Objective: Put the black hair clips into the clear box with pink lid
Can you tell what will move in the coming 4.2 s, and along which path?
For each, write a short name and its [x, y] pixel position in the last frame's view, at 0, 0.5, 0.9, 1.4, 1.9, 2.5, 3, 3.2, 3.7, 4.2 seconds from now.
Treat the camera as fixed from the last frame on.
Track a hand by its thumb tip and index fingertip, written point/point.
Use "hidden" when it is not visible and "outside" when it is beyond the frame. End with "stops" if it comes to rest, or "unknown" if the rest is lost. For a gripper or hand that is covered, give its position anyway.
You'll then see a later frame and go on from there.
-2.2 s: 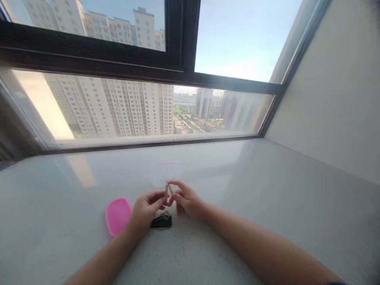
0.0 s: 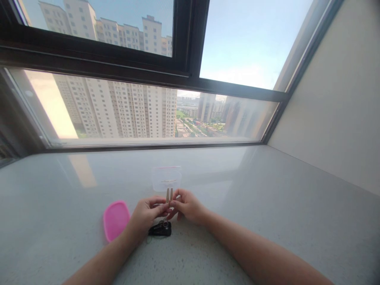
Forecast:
left hand: [172, 205]/[173, 203] [172, 204]/[173, 206] [173, 204]/[173, 208] [172, 204]/[171, 208] [170, 202]/[169, 205] [169, 200]/[167, 204] [165, 197]/[165, 199] [166, 198]/[165, 200] [166, 202]/[165, 201] [166, 197]/[167, 197]

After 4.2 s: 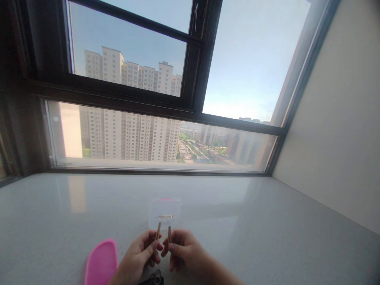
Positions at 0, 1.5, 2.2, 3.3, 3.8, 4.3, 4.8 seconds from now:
beige hair clip: [169, 237] [170, 250] [169, 248] [168, 241] stops
right hand: [168, 247]/[164, 246] [165, 269]/[164, 262] [167, 264]/[166, 258] [167, 251]/[162, 250] [167, 253]/[163, 251] [169, 251]/[164, 250] [169, 248]/[164, 249]

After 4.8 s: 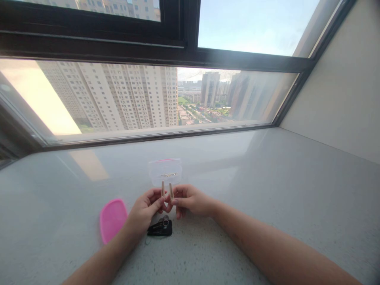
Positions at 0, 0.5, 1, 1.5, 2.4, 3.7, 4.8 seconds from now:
left hand: [169, 197]/[170, 195] [169, 197]/[170, 196] [169, 198]/[170, 196] [168, 196]/[169, 195] [170, 199]/[170, 198] [171, 200]/[168, 204] [167, 196]/[169, 202]
right hand: [171, 201]/[168, 201] [172, 202]/[170, 198] [172, 199]/[168, 198] [172, 198]/[169, 196] [172, 208]/[173, 205] [172, 206]/[172, 203] [173, 209]/[173, 205]

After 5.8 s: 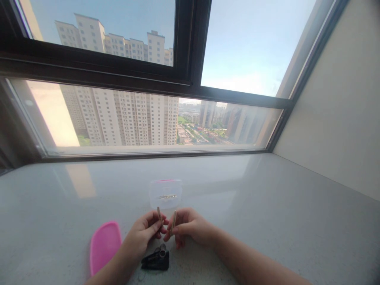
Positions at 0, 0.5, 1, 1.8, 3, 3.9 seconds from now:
left hand: [166, 220]/[166, 221] [165, 227]/[167, 223] [164, 221]/[167, 217] [164, 227]/[168, 221] [165, 231]/[169, 217] [170, 226]/[172, 215]

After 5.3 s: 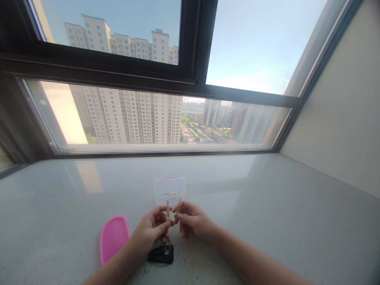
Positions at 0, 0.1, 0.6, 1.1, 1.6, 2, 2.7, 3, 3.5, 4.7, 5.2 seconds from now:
beige hair clip: [168, 213] [168, 213] [171, 214] [170, 213] [170, 213] [171, 214] [173, 214] [174, 218] [173, 220] [182, 193] hidden
beige hair clip: [179, 207] [178, 207] [178, 211] [177, 212] [178, 210] [176, 213] [176, 214] [176, 217] [176, 221] [184, 195] hidden
left hand: [174, 221]/[174, 211] [174, 221]/[174, 211] [176, 225]/[175, 218] [174, 221]/[170, 201] [174, 223]/[170, 200] [174, 224]/[170, 202] [176, 225]/[177, 216] [177, 227]/[179, 219] [171, 221]/[177, 220] [161, 216]/[165, 213] [167, 245]/[163, 245]
right hand: [178, 216]/[175, 212] [177, 218]/[175, 213] [177, 222]/[174, 220] [176, 222]/[173, 223] [176, 217]/[175, 218] [175, 223]/[173, 223] [172, 226]/[175, 218] [174, 227]/[176, 224] [179, 213]/[181, 216] [189, 194]/[187, 202] [178, 218]/[181, 221]

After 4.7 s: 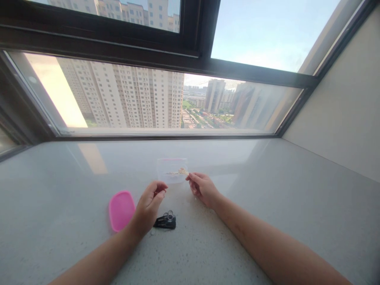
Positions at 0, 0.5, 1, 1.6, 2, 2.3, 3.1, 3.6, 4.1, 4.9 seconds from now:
black rectangular hair clip: [166, 226] [166, 226] [164, 212] [166, 197] [168, 191] [166, 188] [168, 196] [169, 201] [171, 201] [169, 195]
black teardrop hair clip: [165, 220] [165, 220] [165, 220] [165, 212] [167, 210] [173, 203] [182, 190] [179, 198] stops
left hand: [163, 191]/[166, 189] [169, 215]/[165, 215] [159, 216]/[158, 217] [163, 197]/[168, 201] [168, 193]/[165, 196] [165, 189]/[162, 191] [169, 192]/[168, 187] [173, 195]/[172, 194] [173, 195]/[167, 189] [174, 201]/[172, 183]
right hand: [189, 173]/[187, 180] [179, 193]/[182, 196] [178, 198]/[180, 201] [171, 221]/[165, 212] [175, 208]/[168, 210] [177, 199]/[177, 201] [183, 186]/[184, 183] [174, 204]/[174, 196] [177, 200]/[174, 178] [176, 210]/[171, 184]

